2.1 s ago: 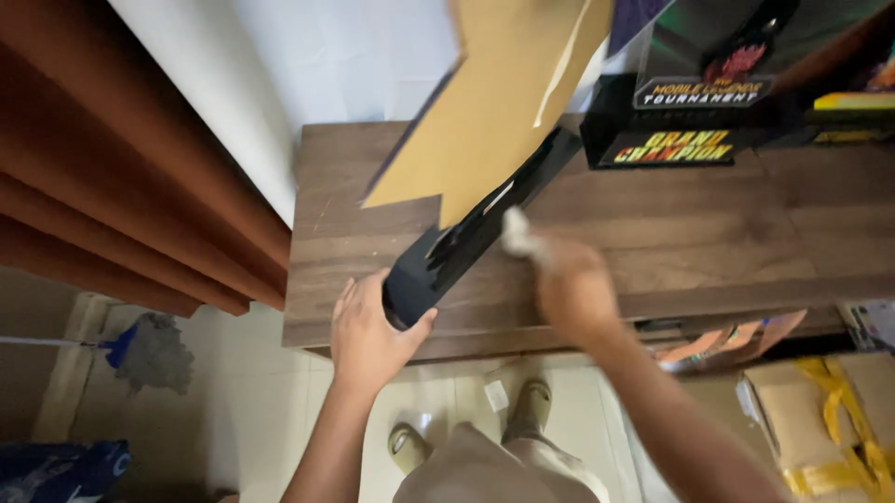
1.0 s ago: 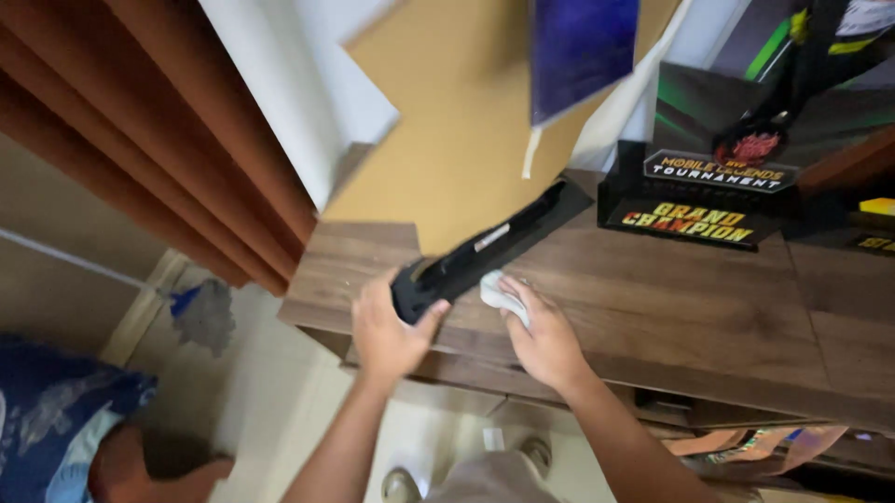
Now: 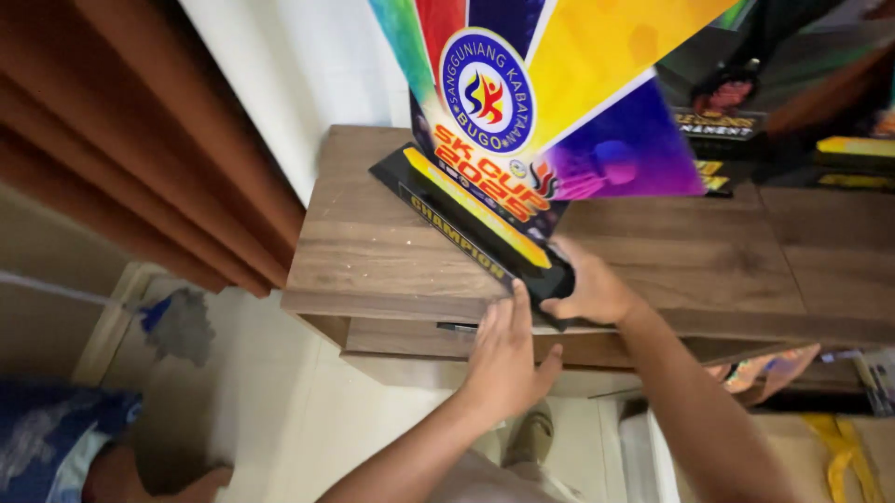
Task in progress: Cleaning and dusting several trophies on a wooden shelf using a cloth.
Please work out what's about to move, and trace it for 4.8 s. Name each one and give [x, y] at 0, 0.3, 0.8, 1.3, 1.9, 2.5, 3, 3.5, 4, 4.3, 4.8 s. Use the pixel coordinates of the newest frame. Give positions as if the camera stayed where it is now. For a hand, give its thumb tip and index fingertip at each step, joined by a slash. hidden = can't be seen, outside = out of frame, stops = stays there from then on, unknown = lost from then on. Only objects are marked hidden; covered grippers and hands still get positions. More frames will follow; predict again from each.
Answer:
large multicolored SK Cup champion trophy: [492, 119] [480, 103] [481, 84] [482, 84] [479, 67] [435, 47] [448, 40] [459, 52] [462, 43] [463, 40] [467, 38]
white cleaning cloth: hidden hidden hidden [601, 224] [616, 204] stops
left hand: [554, 351]/[511, 282] [513, 282]/[492, 242] [405, 234]/[369, 157] [389, 208]/[391, 152] [397, 210]/[384, 152] [385, 199]/[354, 139] [381, 190]/[335, 144] [382, 193]/[335, 141] [381, 188]/[339, 134] [383, 186]/[345, 133] [409, 193]/[370, 185]
right hand: [544, 306]/[538, 242] [572, 274]/[553, 219] [571, 255]/[546, 200] [603, 229]/[596, 219] [546, 230]/[564, 178] [520, 194]/[545, 151] [528, 195]/[560, 156] [534, 192]/[565, 152] [540, 194]/[566, 153] [543, 195]/[568, 154] [584, 236]/[602, 198]

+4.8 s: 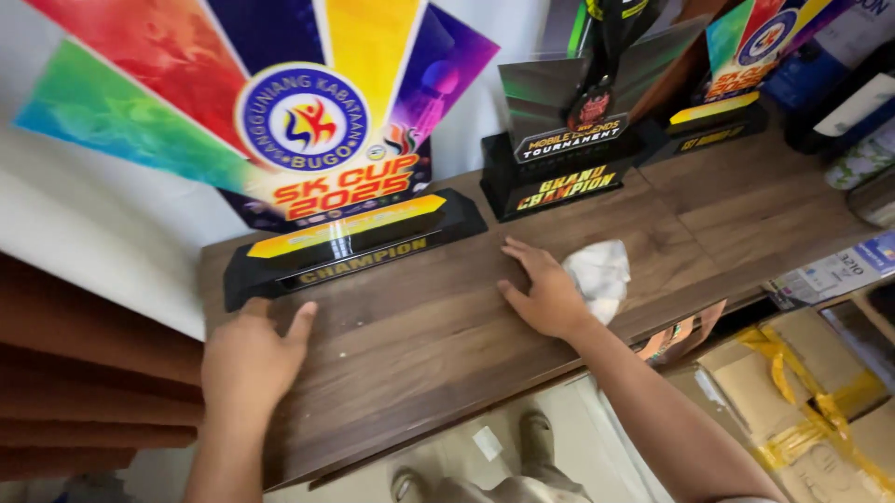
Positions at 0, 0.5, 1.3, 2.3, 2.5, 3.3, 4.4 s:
white cleaning cloth: [600, 277] [619, 273] [616, 280] [641, 184] [630, 184] [654, 170] [656, 174]
red and black medal on a black ribbon: [592, 108] [592, 108] [605, 159] [619, 168] [610, 162] [621, 180] hidden
left hand: [316, 308]/[273, 312] [580, 206]/[569, 196] [606, 141]/[593, 140] [603, 149]/[631, 133] [593, 151]/[619, 134] [599, 163]/[625, 143] [589, 165]/[629, 153]
right hand: [503, 285]/[506, 246] [599, 283]/[602, 243] [615, 285]/[604, 255] [628, 219]/[616, 183] [626, 211]/[618, 172] [644, 215]/[622, 184] [647, 204]/[630, 178]

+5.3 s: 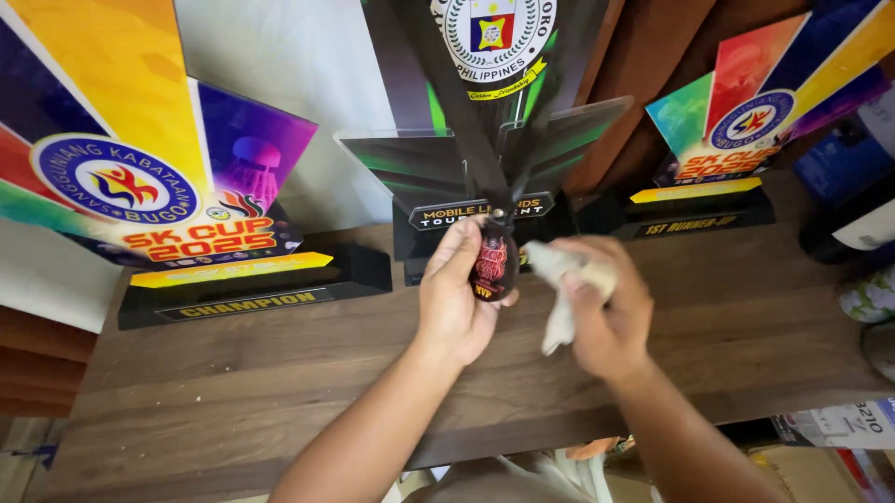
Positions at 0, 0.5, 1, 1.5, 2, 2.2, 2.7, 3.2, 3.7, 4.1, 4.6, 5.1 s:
white cleaning cloth: [571, 284] [516, 287] [517, 319] [517, 315] [529, 299] [547, 281] [539, 288] [534, 281] [554, 303] [577, 289] [565, 290] [564, 294]
red and black medal on a black ribbon: [492, 263] [478, 270] [484, 275] [489, 269] [491, 283] [502, 288] [500, 294] [492, 290] [478, 269] [475, 241] [466, 209] [466, 209]
left hand: [466, 227]/[488, 226] [447, 239]/[507, 218] [444, 241]/[529, 225] [447, 241]/[521, 216] [458, 249]/[521, 221] [464, 251]/[525, 224] [467, 257]/[528, 230] [457, 254]/[518, 227] [477, 263]/[492, 236] [503, 250]/[461, 214] [400, 254]/[372, 238] [389, 250]/[388, 277]
right hand: [578, 280]/[571, 250] [512, 320]/[494, 285] [517, 338]/[492, 316] [522, 334]/[499, 313] [534, 320]/[515, 296] [541, 310]/[527, 287] [536, 319]/[521, 295] [530, 313]/[513, 294] [563, 304]/[556, 287] [582, 262]/[569, 256] [570, 236]/[563, 246] [558, 241]/[560, 266]

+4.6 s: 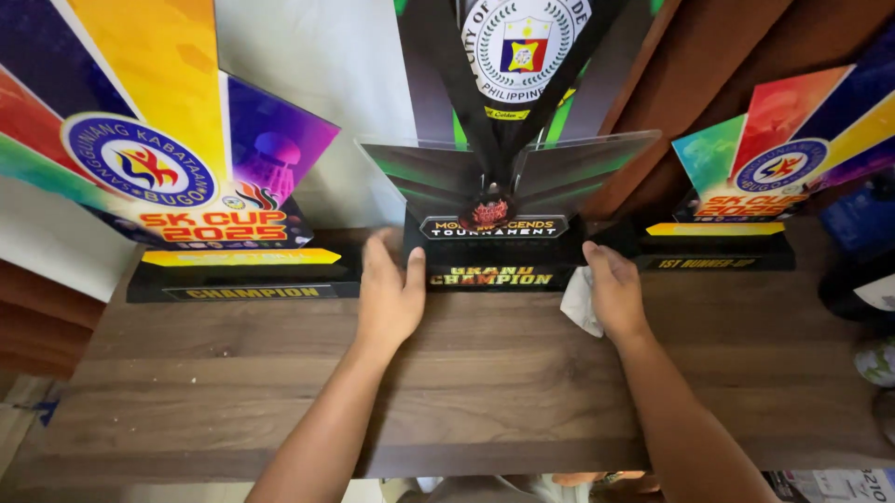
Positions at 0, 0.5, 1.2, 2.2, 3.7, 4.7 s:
white cleaning cloth: [580, 302] [579, 306] [586, 313] [529, 300] [554, 315] [527, 326]
black and green Mobile Legends trophy: [509, 133] [513, 133] [485, 196] [335, 368] [565, 302] [450, 339]
red and black medal on a black ribbon: [488, 212] [488, 212] [488, 212] [488, 212] [305, 251] [371, 319]
left hand: [417, 248]/[391, 230] [406, 244]/[403, 271] [402, 311]/[398, 340] [418, 372]/[409, 367] [336, 283]/[278, 249] [389, 344]/[345, 297]
right hand: [590, 248]/[583, 258] [578, 252]/[578, 277] [572, 265]/[575, 284] [532, 302]/[555, 292] [541, 339]/[550, 320] [511, 344]/[523, 328]

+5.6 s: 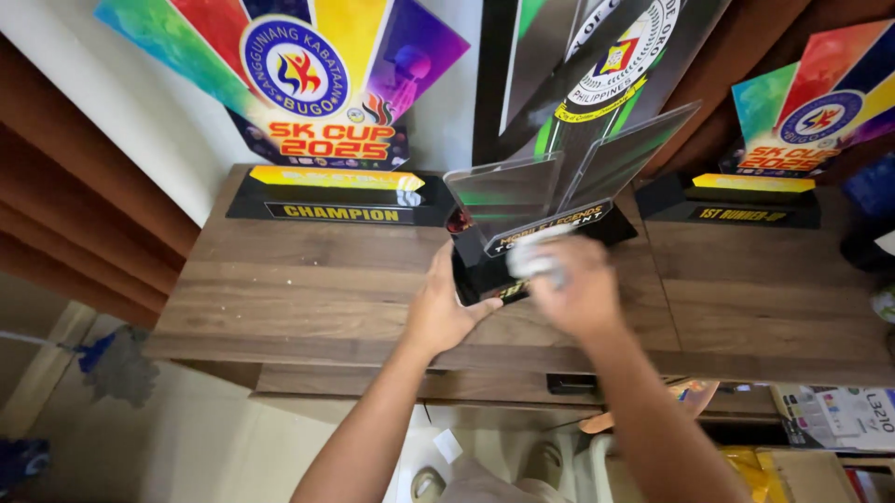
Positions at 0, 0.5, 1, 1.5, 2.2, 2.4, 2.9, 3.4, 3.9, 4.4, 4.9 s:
white cleaning cloth: [534, 258] [511, 265] [605, 233] [540, 269] [590, 265] [592, 258] [550, 254] [577, 230] [585, 226] [517, 273] [560, 260]
black and green Mobile Legends trophy: [571, 140] [576, 145] [583, 135] [580, 133] [581, 135] [581, 141] [591, 139] [576, 146] stops
left hand: [500, 303]/[454, 237] [497, 308]/[451, 239] [502, 308]/[458, 242] [529, 302]/[477, 240] [541, 307]/[493, 241] [542, 309]/[490, 240] [526, 305]/[476, 237] [510, 301]/[454, 237] [512, 299]/[457, 235] [528, 300]/[471, 235] [537, 305]/[473, 240]
right hand: [535, 274]/[538, 255] [514, 285]/[517, 265] [598, 248]/[601, 233] [543, 292]/[545, 268] [592, 284]/[595, 263] [598, 274]/[594, 258] [562, 268]/[553, 255] [577, 248]/[571, 232] [587, 244]/[586, 231] [537, 287]/[527, 269] [581, 275]/[566, 262]

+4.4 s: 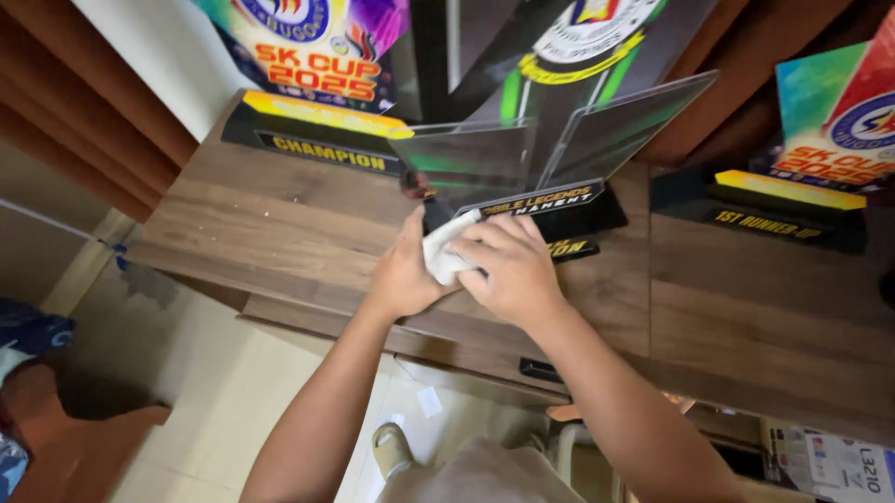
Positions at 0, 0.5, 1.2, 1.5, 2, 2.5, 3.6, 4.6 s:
white cleaning cloth: [447, 250] [501, 245] [580, 216] [448, 249] [587, 260] [455, 297] [562, 262] [602, 267]
black and green Mobile Legends trophy: [548, 115] [554, 118] [553, 124] [561, 130] [556, 128] [552, 132] [544, 134] [544, 126]
right hand: [467, 268]/[458, 247] [520, 265]/[506, 248] [596, 238]/[592, 218] [471, 265]/[463, 247] [601, 270]/[601, 263] [468, 307]/[467, 293] [561, 277]/[566, 266] [606, 283]/[601, 268]

